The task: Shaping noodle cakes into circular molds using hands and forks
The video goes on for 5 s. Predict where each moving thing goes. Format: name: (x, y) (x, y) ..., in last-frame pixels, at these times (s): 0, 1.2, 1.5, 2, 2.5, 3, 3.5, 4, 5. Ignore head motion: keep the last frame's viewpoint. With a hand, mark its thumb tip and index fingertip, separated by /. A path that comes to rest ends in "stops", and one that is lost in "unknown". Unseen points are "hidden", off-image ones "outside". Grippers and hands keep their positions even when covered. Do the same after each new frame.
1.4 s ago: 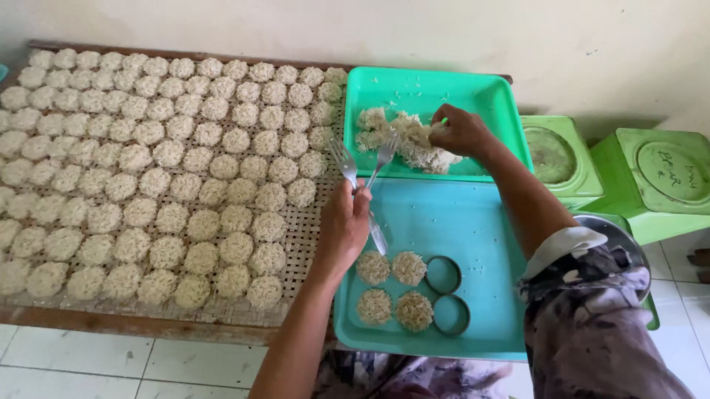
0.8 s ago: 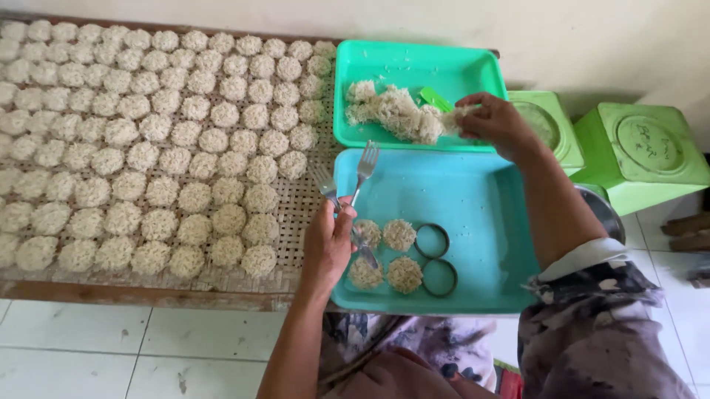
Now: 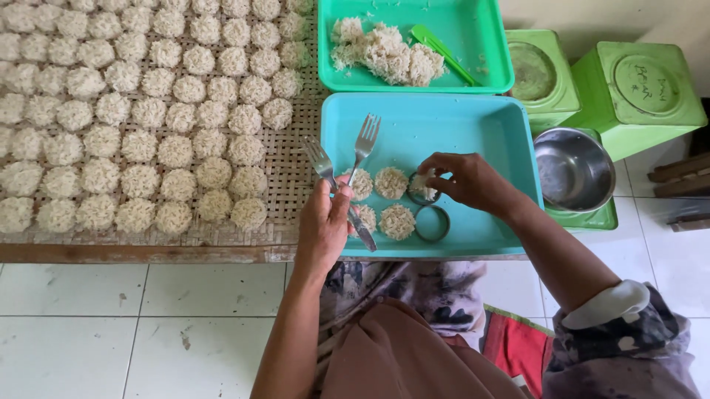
metal fork: (339, 195) (333, 194) (335, 195) (334, 195) (336, 194) (339, 196) (340, 198) (341, 199) (343, 215)
metal fork: (352, 174) (345, 176) (347, 178) (348, 178) (350, 177) (352, 179) (353, 181) (354, 181) (356, 197)
small clump of noodles: hidden hidden hidden hidden hidden (428, 64) (428, 64) (433, 70) (438, 209)
left hand: (346, 186)/(353, 192) (339, 188)/(346, 190) (342, 193)/(343, 195) (342, 192)/(348, 188) (343, 191)/(350, 185) (345, 193)/(353, 186) (346, 195)/(352, 187) (347, 198)/(353, 189) (348, 213)/(352, 206)
right hand: (429, 182)/(421, 172) (393, 66)/(391, 50) (409, 78)/(403, 54) (416, 59)/(413, 50) (427, 73)/(428, 59) (446, 65)/(437, 42) (452, 59)/(442, 48) (435, 79)/(437, 68) (453, 211)/(430, 196)

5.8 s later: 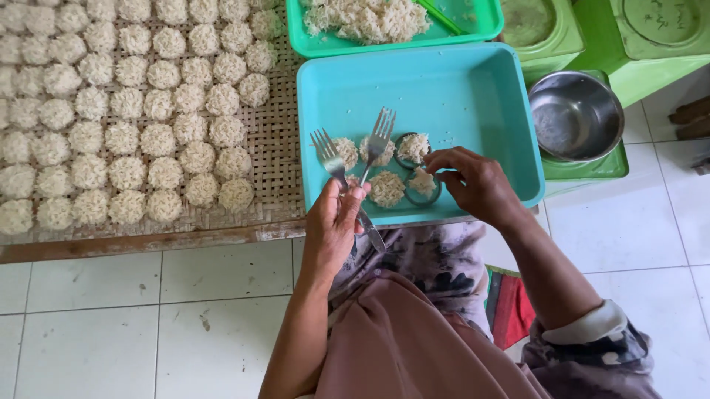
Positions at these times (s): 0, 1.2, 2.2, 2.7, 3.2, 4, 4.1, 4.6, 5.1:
metal fork: (348, 191) (522, 166) (474, 160) (465, 159) (459, 155) (475, 160) (474, 161) (474, 157) (458, 158)
metal fork: (364, 175) (382, 175) (375, 180) (376, 180) (374, 176) (379, 177) (380, 178) (380, 174) (384, 172)
left hand: (358, 188)/(361, 194) (379, 185)/(382, 168) (371, 188)/(376, 176) (373, 189)/(378, 178) (372, 183)/(377, 174) (378, 188)/(384, 178) (377, 189)/(382, 178) (376, 181)/(380, 173) (380, 179)/(386, 170)
right hand: (444, 176)/(430, 172) (582, 171)/(587, 163) (495, 162)/(483, 168) (485, 165)/(475, 168) (478, 162)/(469, 166) (492, 163)/(482, 166) (495, 167)/(481, 171) (497, 165)/(482, 169) (472, 167)/(462, 170)

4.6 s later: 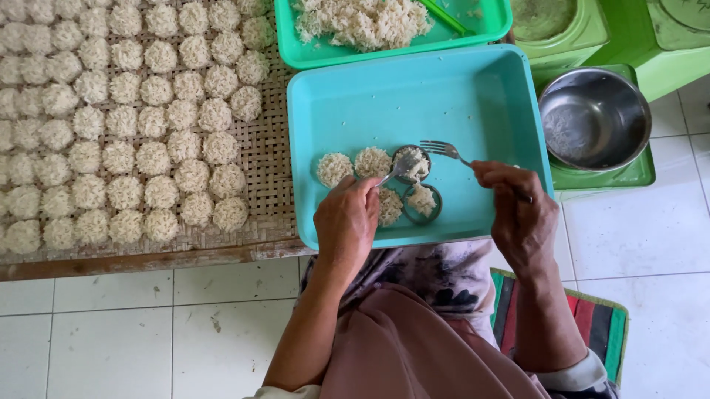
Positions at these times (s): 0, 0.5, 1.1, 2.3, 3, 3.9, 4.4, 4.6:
metal fork: (474, 167) (456, 169) (478, 168) (476, 170) (477, 171) (476, 167) (465, 171) (493, 161)
right hand: (499, 175)/(482, 181) (472, 178)/(461, 182) (500, 171)/(487, 174) (496, 174)/(480, 180) (496, 175)/(482, 176) (496, 170)/(482, 174) (479, 177)/(466, 182) (516, 165)/(504, 168)

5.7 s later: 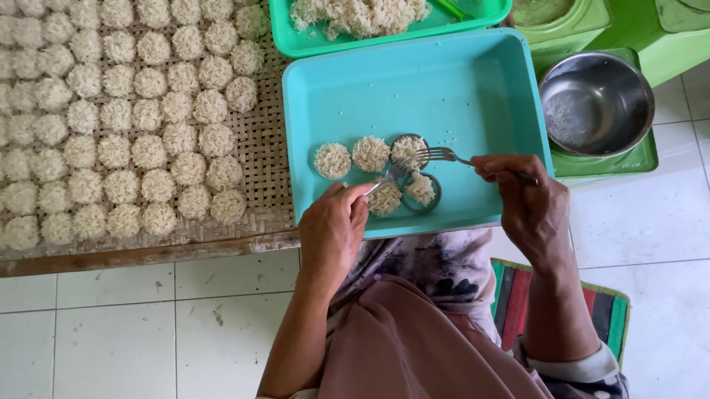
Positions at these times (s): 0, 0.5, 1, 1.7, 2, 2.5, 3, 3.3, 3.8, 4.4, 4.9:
metal fork: (474, 164) (468, 167) (465, 165) (452, 164) (456, 163) (446, 170) (434, 155) (442, 154) (452, 167) (451, 158) (458, 165)
left hand: (364, 199)/(372, 188) (362, 201)/(368, 189) (366, 199)/(373, 188) (353, 199)/(359, 187) (351, 197)/(358, 187) (353, 200)/(360, 190) (354, 199)/(359, 188) (356, 194)/(361, 183) (366, 198)/(372, 188) (356, 195)/(363, 185) (355, 196)/(363, 185)
right hand: (498, 164)/(480, 172) (492, 170)/(480, 170) (486, 166)/(472, 168) (471, 168)/(459, 171) (476, 164)/(461, 169) (467, 174)/(454, 175) (455, 159)/(441, 163) (462, 157)/(449, 163) (476, 168)/(462, 173) (471, 159)/(456, 169) (482, 167)/(468, 173)

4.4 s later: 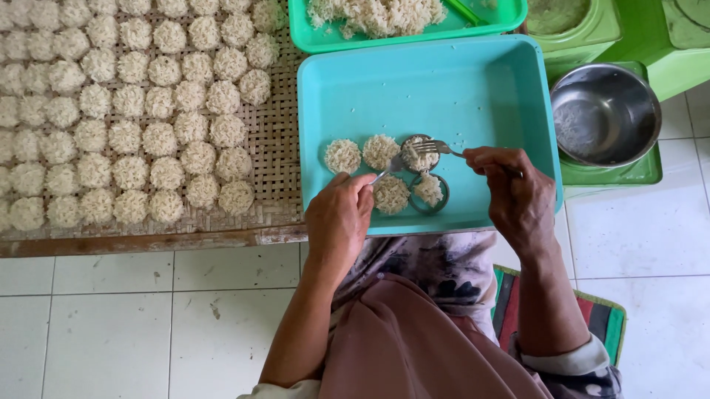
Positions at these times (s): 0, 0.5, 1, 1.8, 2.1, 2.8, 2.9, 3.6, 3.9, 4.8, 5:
metal fork: (465, 156) (473, 163) (477, 169) (474, 167) (460, 169) (464, 169) (459, 163) (468, 151) (501, 167) (487, 198) (503, 196)
metal fork: (373, 182) (372, 183) (377, 184) (370, 188) (370, 191) (359, 189) (360, 187) (368, 179) (371, 188) (390, 200) (391, 201)
left hand: (368, 188)/(375, 179) (367, 189)/(375, 179) (373, 191)/(379, 180) (365, 194)/(371, 185) (364, 196)/(371, 187) (355, 192)/(363, 184) (353, 194)/(361, 185) (367, 187)/(372, 178) (367, 201)/(369, 184) (386, 207)/(392, 198) (387, 208)/(393, 199)
right hand: (486, 158)/(470, 167) (497, 167)/(482, 171) (499, 172)/(486, 174) (497, 168)/(481, 173) (480, 171)/(465, 174) (485, 167)/(470, 174) (481, 165)/(465, 168) (490, 153)/(476, 159) (530, 170)/(528, 164) (505, 201)/(491, 202) (526, 197)/(510, 200)

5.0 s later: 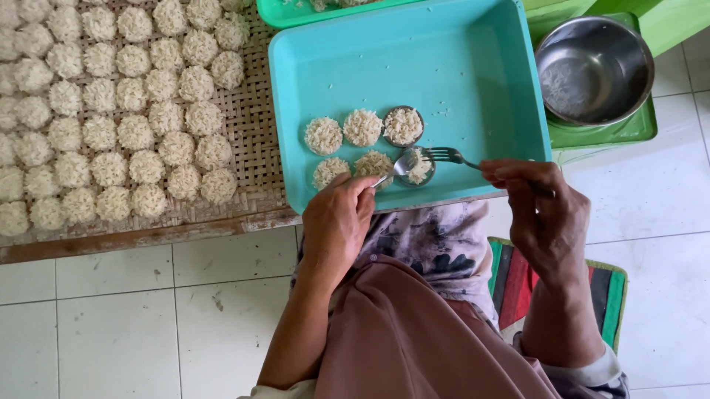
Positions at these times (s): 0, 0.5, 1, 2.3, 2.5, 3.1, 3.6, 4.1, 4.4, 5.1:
metal fork: (486, 170) (468, 169) (483, 166) (475, 163) (475, 166) (474, 172) (495, 168) (485, 172) (482, 171) (486, 176)
metal fork: (375, 184) (376, 181) (364, 182) (365, 191) (370, 187) (369, 187) (367, 188) (385, 188) (386, 191) (381, 204)
left hand: (370, 192)/(377, 182) (369, 188)/(382, 177) (360, 191)/(362, 179) (362, 200)/(370, 189) (365, 198)/(369, 184) (364, 199)/(368, 184) (363, 199)/(366, 183) (380, 195)/(383, 181) (381, 199)/(384, 184) (377, 211)/(381, 201)
right hand: (511, 169)/(494, 173) (481, 172)/(468, 174) (509, 171)/(501, 168) (497, 164)/(483, 166) (497, 178)/(493, 177) (503, 180)/(495, 172) (520, 174)/(516, 169) (505, 188)/(498, 173) (503, 188)/(497, 175) (508, 190)/(502, 178)

